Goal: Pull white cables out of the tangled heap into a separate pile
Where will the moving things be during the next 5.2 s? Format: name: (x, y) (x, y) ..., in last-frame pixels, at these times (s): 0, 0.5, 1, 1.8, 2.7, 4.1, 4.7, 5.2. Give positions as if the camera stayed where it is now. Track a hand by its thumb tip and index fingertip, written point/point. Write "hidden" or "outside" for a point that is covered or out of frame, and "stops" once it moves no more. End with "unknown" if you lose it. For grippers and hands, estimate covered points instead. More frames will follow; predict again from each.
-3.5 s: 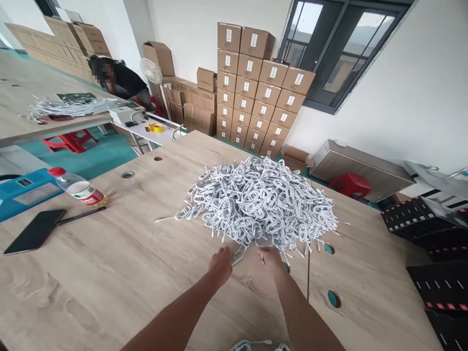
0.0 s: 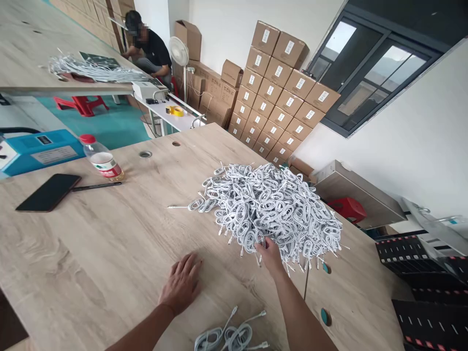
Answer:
coiled white cable: (250, 241) (239, 256) hidden hidden hidden hidden hidden hidden
coiled white cable: hidden hidden hidden (247, 243) (212, 312) hidden hidden hidden
coiled white cable: hidden hidden hidden hidden (246, 245) (247, 282) hidden hidden
coiled white cable: hidden hidden hidden hidden hidden (219, 226) (221, 301) hidden
left hand: (194, 278)/(201, 262) (194, 279)/(201, 263) (195, 280)/(202, 262) (195, 280)/(202, 264) (199, 301)/(211, 289) (216, 239)/(214, 247) (217, 290)/(215, 309) (224, 255)/(224, 254)
right hand: (255, 243)/(256, 242) (240, 256)/(242, 252) (236, 280)/(241, 266) (241, 256)/(248, 243) unknown

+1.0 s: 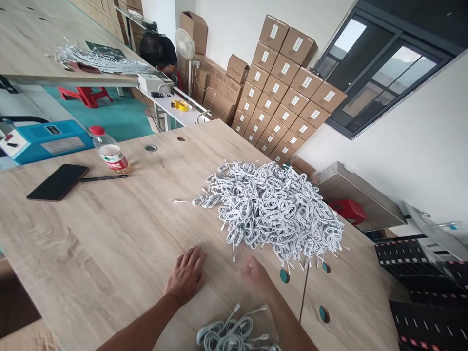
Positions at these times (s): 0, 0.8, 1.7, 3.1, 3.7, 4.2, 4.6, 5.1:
coiled white cable: hidden (250, 239) (215, 303) hidden hidden hidden hidden hidden
coiled white cable: hidden hidden (248, 241) (249, 276) hidden hidden hidden hidden
coiled white cable: hidden hidden hidden (225, 220) (226, 292) hidden hidden hidden
coiled white cable: hidden hidden hidden hidden (273, 229) (267, 229) (264, 244) hidden
left hand: (199, 271)/(206, 255) (199, 272)/(206, 257) (203, 292)/(214, 281) (222, 233)/(219, 241) (223, 282)/(219, 300) (228, 249)/(228, 249) (233, 223)/(230, 229) (207, 341)/(215, 332)
right hand: (239, 274)/(243, 261) (244, 251)/(251, 239) unknown

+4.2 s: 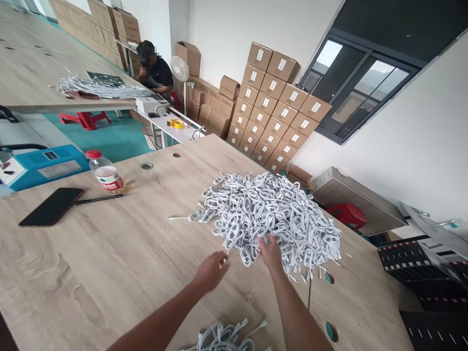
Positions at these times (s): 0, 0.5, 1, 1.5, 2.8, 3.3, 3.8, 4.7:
coiled white cable: (265, 242) (262, 258) hidden hidden hidden hidden hidden hidden
left hand: (226, 266)/(226, 265) (230, 237)/(227, 244) outside (237, 237)/(233, 232) (220, 284)/(220, 287) (226, 265)/(225, 266) (230, 252)/(230, 245) (198, 335)/(201, 338)
right hand: (257, 241)/(259, 240) (266, 250)/(267, 265) (246, 270)/(252, 281) (264, 264)/(264, 276) (253, 273)/(255, 280) (260, 277)/(263, 278) (238, 262)/(240, 258) unknown

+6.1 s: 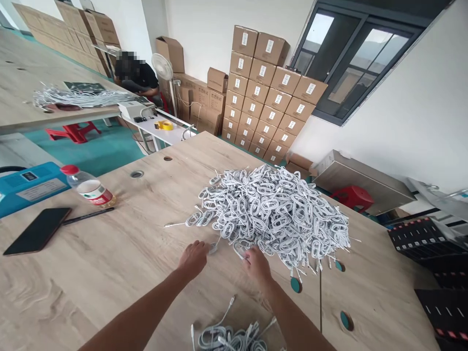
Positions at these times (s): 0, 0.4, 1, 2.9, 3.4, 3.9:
left hand: (202, 256)/(209, 255) (200, 322)/(203, 320) (236, 254)/(235, 244) outside/(223, 340) (225, 331)/(229, 315) (225, 319)/(231, 320)
right hand: (246, 261)/(242, 259) (252, 287)/(255, 279) (255, 265)/(261, 270) (260, 277)/(257, 264) (268, 261)/(266, 255) (269, 303)/(265, 288)

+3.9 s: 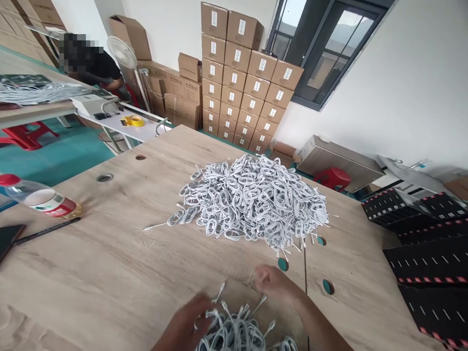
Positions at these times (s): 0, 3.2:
left hand: (214, 313)/(220, 313) (256, 232)/(250, 230)
right hand: (258, 289)/(253, 277) (273, 265)/(273, 270)

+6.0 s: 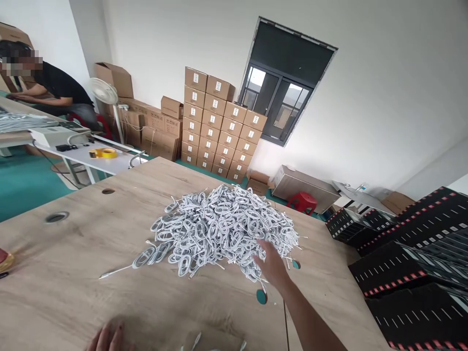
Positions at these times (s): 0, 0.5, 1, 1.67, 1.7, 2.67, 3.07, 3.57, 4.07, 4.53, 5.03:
coiled white cable: hidden (261, 215) (217, 337) hidden hidden hidden hidden hidden hidden hidden hidden
right hand: (252, 262)/(253, 247) (257, 217)/(256, 213) (229, 333)/(227, 321) (246, 230)/(247, 219) (248, 222)/(251, 210) unknown

